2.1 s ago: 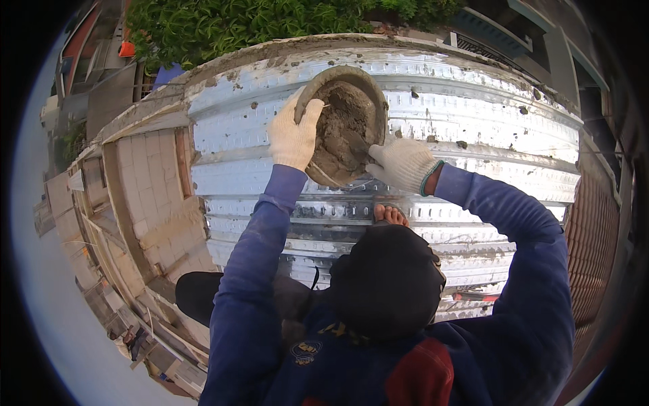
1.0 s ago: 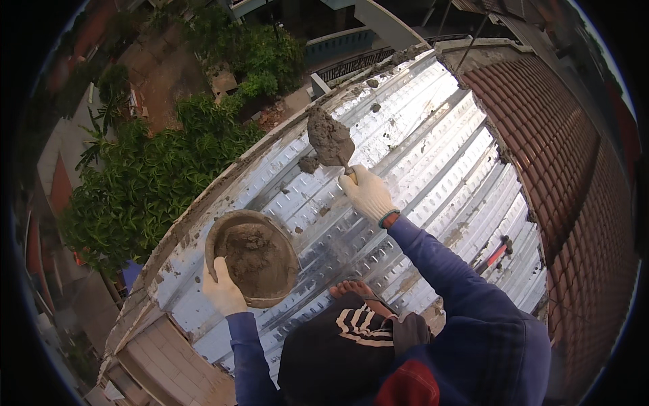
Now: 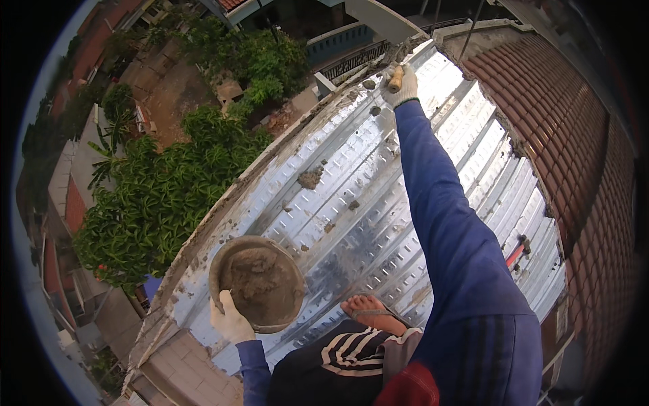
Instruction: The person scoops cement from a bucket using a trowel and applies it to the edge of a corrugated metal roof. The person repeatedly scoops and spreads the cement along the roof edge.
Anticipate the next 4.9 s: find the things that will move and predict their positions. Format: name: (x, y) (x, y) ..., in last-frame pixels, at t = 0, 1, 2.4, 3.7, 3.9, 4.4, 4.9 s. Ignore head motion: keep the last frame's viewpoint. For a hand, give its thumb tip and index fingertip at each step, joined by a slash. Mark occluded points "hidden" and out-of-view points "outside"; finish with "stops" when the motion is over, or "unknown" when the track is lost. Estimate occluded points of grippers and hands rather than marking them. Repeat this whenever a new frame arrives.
wooden-handled trowel: (398, 65) (398, 64) (399, 62) (405, 50) (403, 51) (410, 48) (379, 76)
right hand: (402, 66)/(395, 66) (403, 63)/(397, 66) (420, 83)/(420, 81) (425, 59)/(425, 56) (429, 67)/(429, 64) (426, 54)/(428, 52) (402, 82)/(403, 78)

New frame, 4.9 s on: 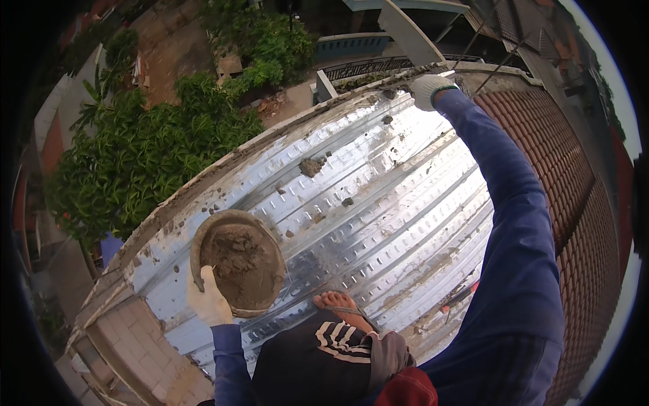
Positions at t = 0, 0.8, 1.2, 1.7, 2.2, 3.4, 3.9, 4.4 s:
wooden-handled trowel: (402, 87) (388, 95) (258, 219) (269, 252) (258, 246) (334, 186) (442, 96) (448, 77)
left hand: (204, 268)/(198, 258) (208, 271)/(199, 261) (205, 264)/(198, 254) (203, 263)/(196, 252) (203, 269)/(195, 258) (197, 261)/(195, 252) (202, 252)/(196, 243) (199, 247)/(194, 243)
right hand: (421, 99)/(422, 96) (401, 120)/(409, 116) (305, 226)/(310, 212) (288, 262)/(299, 249) (286, 245)/(290, 231) (347, 221)/(352, 217) (434, 109)/(431, 114) (450, 75)/(444, 72)

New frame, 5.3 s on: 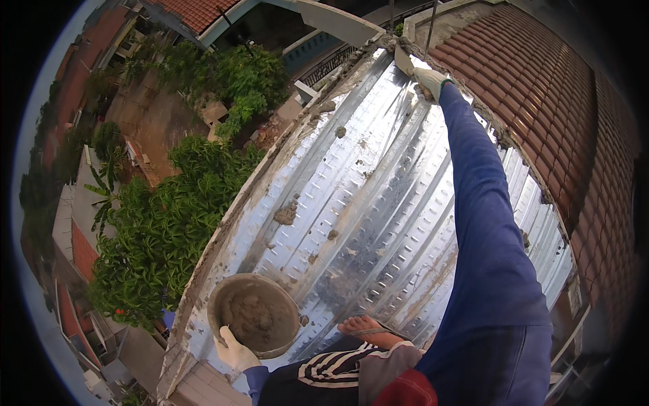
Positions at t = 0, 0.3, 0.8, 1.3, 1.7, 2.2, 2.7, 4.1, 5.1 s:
round cement bucket: (253, 316) (252, 319) (251, 321) (254, 319) (248, 321) (249, 335) (244, 333) stops
wooden-handled trowel: (406, 64) (381, 53) (411, 65) (359, 143) (272, 275) (279, 318) (274, 331) (272, 168) (254, 199)
left hand: (220, 331)/(217, 324) (221, 329)/(217, 323) (220, 338)/(217, 335) (224, 332)/(221, 327) (222, 333)/(219, 326) (226, 340)/(221, 328) (217, 350)/(220, 340) (220, 346)/(219, 337) (222, 344)/(222, 336)
right hand: (404, 74)/(408, 80) (382, 61)/(391, 67) (418, 75)/(422, 84) (371, 183)/(377, 172) (308, 284)/(311, 272) (295, 321)/(303, 307) (297, 339)/(307, 332) (296, 163)/(301, 151) (288, 195)/(284, 183)

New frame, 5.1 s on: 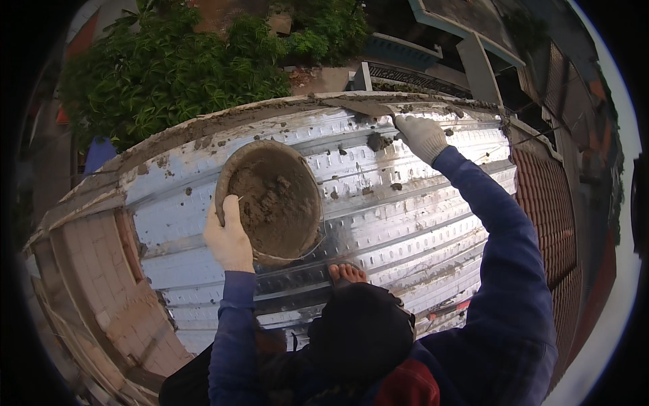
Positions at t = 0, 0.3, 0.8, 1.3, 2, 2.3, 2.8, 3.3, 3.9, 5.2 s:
round cement bucket: (269, 202) (263, 199) (251, 199) (261, 200) (259, 200) (266, 199) (264, 199) (275, 212) (267, 203) (267, 205)
wooden-handled trowel: (367, 109) (432, 135) (361, 160) (382, 103) (392, 96) (403, 90) (393, 103) (307, 188) (297, 216) (304, 222)
left hand: (229, 199)/(226, 192) (217, 193)/(218, 188) (201, 189)/(203, 188) (213, 189)/(215, 187) (213, 195)/(215, 191) (225, 191)/(223, 186) (229, 185)/(224, 177) (256, 186)/(247, 169) (235, 178)/(233, 168) (263, 179)/(257, 163)
right hand: (399, 133)/(402, 122) (430, 162)/(427, 168) (354, 161)/(343, 163) (403, 127)/(411, 124) (415, 110)/(424, 106) (429, 101)/(434, 96) (404, 126)/(414, 117) (328, 200)/(340, 197) (316, 236)/(327, 228) (313, 229)/(327, 227)

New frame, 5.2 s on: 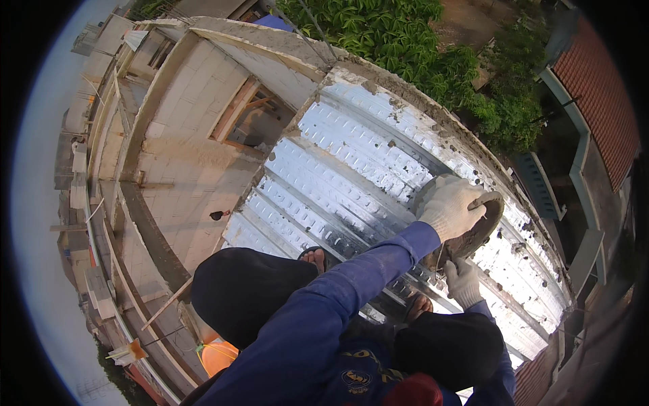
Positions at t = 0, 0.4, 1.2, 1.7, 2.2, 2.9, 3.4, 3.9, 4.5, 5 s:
round cement bucket: (461, 223) (465, 226) (468, 225) (459, 218) (463, 220) (465, 222) (471, 226) (456, 212) (425, 198) (390, 177)
wooden-handled trowel: (446, 252) (478, 237) (448, 253) (537, 232) (545, 235) (540, 239) (549, 291) (521, 235) (510, 204) (434, 169)
left hand: (482, 209)/(481, 194) (482, 204)/(479, 189) (477, 193)/(469, 179) (454, 183)/(448, 177) (457, 186)/(451, 181) (465, 186)/(458, 181) (467, 179)/(458, 176) (450, 174)/(443, 166) (400, 177)/(410, 159) (376, 162)/(383, 142)
right hand: (450, 263)/(453, 270) (473, 260)/(482, 262) (448, 277)/(443, 281) (537, 259)/(530, 266) (543, 255)/(549, 254) (537, 270)/(539, 266) (536, 287)/(530, 286) (514, 244)/(500, 243) (497, 236)/(491, 240) (431, 191)/(444, 191)

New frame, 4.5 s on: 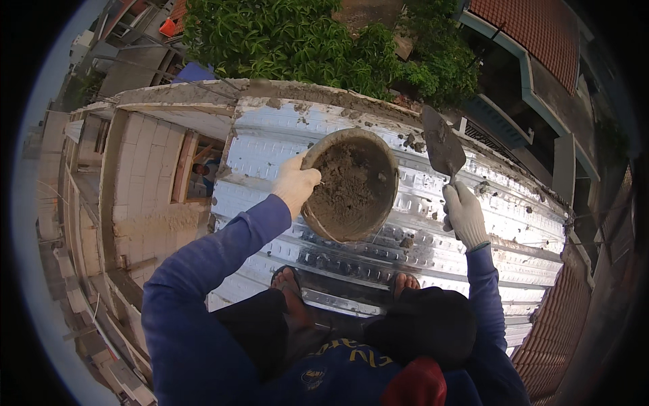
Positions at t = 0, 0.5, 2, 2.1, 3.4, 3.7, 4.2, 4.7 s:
round cement bucket: (349, 185) (307, 180) (246, 185) (242, 191) (230, 228) (231, 228) (221, 226) (231, 221)
wooden-handled trowel: (444, 150) (350, 154) (320, 152) (321, 147) (284, 98) (269, 96) (265, 144) (266, 225)
left hand: (314, 176)/(321, 155) (289, 172)/(290, 151) (220, 202)/(218, 184) (215, 208)/(213, 191) (207, 243)/(206, 229) (207, 243)/(205, 229) (191, 224)/(196, 213) (203, 207)/(210, 198)
right hand: (444, 187)/(441, 194) (355, 175)/(368, 169) (342, 170)/(355, 184) (344, 165)/(356, 180) (291, 110)/(300, 113) (279, 102)/(287, 106) (295, 143)/(315, 146) (302, 222)/(303, 213)

